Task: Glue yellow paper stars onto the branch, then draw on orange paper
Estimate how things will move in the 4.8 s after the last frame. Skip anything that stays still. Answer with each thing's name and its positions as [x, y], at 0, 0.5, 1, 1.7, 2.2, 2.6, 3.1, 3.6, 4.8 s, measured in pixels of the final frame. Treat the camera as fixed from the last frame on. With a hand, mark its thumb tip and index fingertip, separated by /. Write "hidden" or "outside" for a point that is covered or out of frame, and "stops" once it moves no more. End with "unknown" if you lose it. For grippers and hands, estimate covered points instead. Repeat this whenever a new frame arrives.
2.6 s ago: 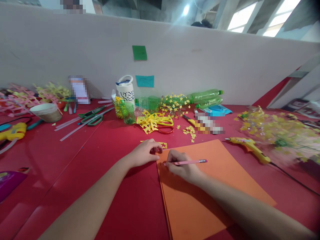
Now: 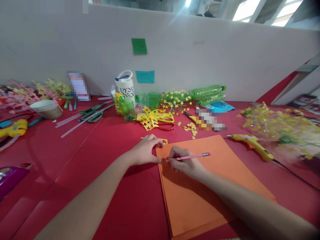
left hand: [162, 161]/[163, 148] [162, 161]/[163, 148] [162, 162]/[163, 148] [161, 159]/[163, 148] [160, 159]/[163, 148] [161, 159]/[163, 148] [161, 159]/[163, 149] [160, 159]/[163, 148] [160, 151]/[162, 147]
right hand: [171, 161]/[172, 162] [172, 160]/[173, 162] [172, 163]/[175, 163] [172, 164]/[173, 164] [170, 164]/[170, 165] [172, 162]/[173, 164] [174, 161]/[176, 162] [173, 164]/[174, 166] [179, 145]/[173, 143]

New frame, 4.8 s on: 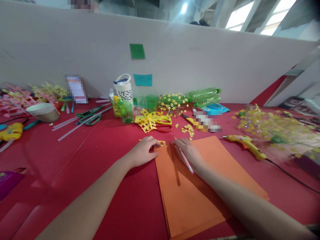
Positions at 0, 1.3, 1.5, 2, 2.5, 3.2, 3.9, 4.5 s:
pink pencil: [183, 157] [181, 146] [174, 138] [184, 145] [182, 153] stops
stack of orange paper: [201, 183] [198, 175] [189, 163] stops
left hand: [158, 153]/[160, 149] [159, 150]/[163, 146] [153, 144]/[158, 135] [151, 146]/[158, 138] [156, 154]/[159, 140] [154, 157]/[160, 141] stops
right hand: [177, 146]/[171, 145] [177, 146]/[171, 142] [171, 139]/[166, 135] [170, 144]/[165, 145] [166, 158]/[168, 158] [165, 160]/[167, 160] [166, 156]/[167, 157] [166, 157]/[169, 157]

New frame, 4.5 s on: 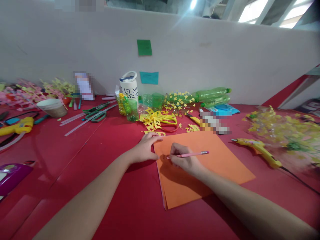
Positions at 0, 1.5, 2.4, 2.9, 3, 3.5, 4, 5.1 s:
pink pencil: [187, 155] [184, 159] [188, 158] [189, 160] [188, 161] [187, 164] [190, 151] [189, 164]
left hand: [157, 157]/[164, 141] [159, 154]/[164, 141] [161, 155]/[164, 141] [160, 155]/[164, 141] [160, 155]/[164, 141] [160, 155]/[164, 141] [160, 155]/[164, 141] [163, 165]/[164, 142]
right hand: [171, 158]/[173, 158] [168, 161]/[170, 161] [172, 158]/[175, 159] [172, 159]/[175, 161] [172, 160]/[174, 162] [172, 164]/[173, 166] [173, 152]/[174, 155] [172, 170]/[174, 170]

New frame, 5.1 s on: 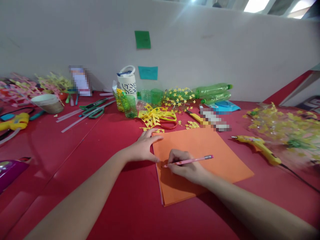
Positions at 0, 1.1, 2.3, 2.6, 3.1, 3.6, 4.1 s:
pink pencil: [188, 161] [189, 160] [189, 162] [188, 164] [188, 165] [191, 165] [192, 167]

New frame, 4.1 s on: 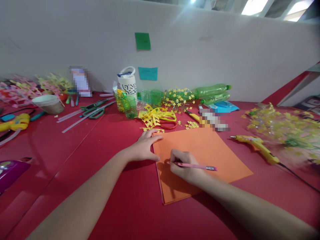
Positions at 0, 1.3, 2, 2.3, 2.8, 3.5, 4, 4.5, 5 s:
pink pencil: [192, 166] [190, 157] [189, 155] [188, 158] [187, 164] [184, 164] [185, 162] [186, 162] [188, 162]
left hand: [160, 160]/[163, 138] [157, 141]/[160, 130] [159, 140]/[158, 125] [158, 144]/[161, 138] [155, 161]/[161, 138] [155, 162]/[160, 138] [157, 163]/[161, 138] unknown
right hand: [174, 165]/[175, 165] [171, 162]/[173, 162] [168, 157]/[171, 158] [168, 159]/[169, 159] [169, 167]/[168, 165] [168, 168]/[168, 169] [168, 162]/[170, 165] [169, 165]/[172, 165] [170, 167]/[173, 167]

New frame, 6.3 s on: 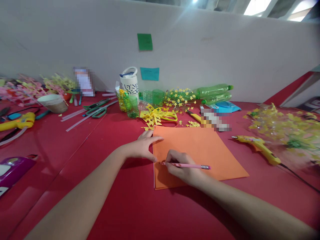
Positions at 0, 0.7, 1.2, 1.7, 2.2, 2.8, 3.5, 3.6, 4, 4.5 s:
left hand: [158, 162]/[163, 139] [157, 162]/[163, 139] [157, 162]/[163, 139] [156, 162]/[163, 139] [156, 162]/[163, 139] [157, 162]/[163, 139] [159, 168]/[162, 137] stops
right hand: [169, 165]/[170, 167] [172, 164]/[174, 165] [169, 167]/[171, 169] [170, 171]/[168, 173] [168, 168]/[169, 169] [168, 162]/[170, 165] [170, 175]/[171, 176] [170, 176]/[171, 177] [171, 174]/[171, 175] [171, 170]/[173, 171]

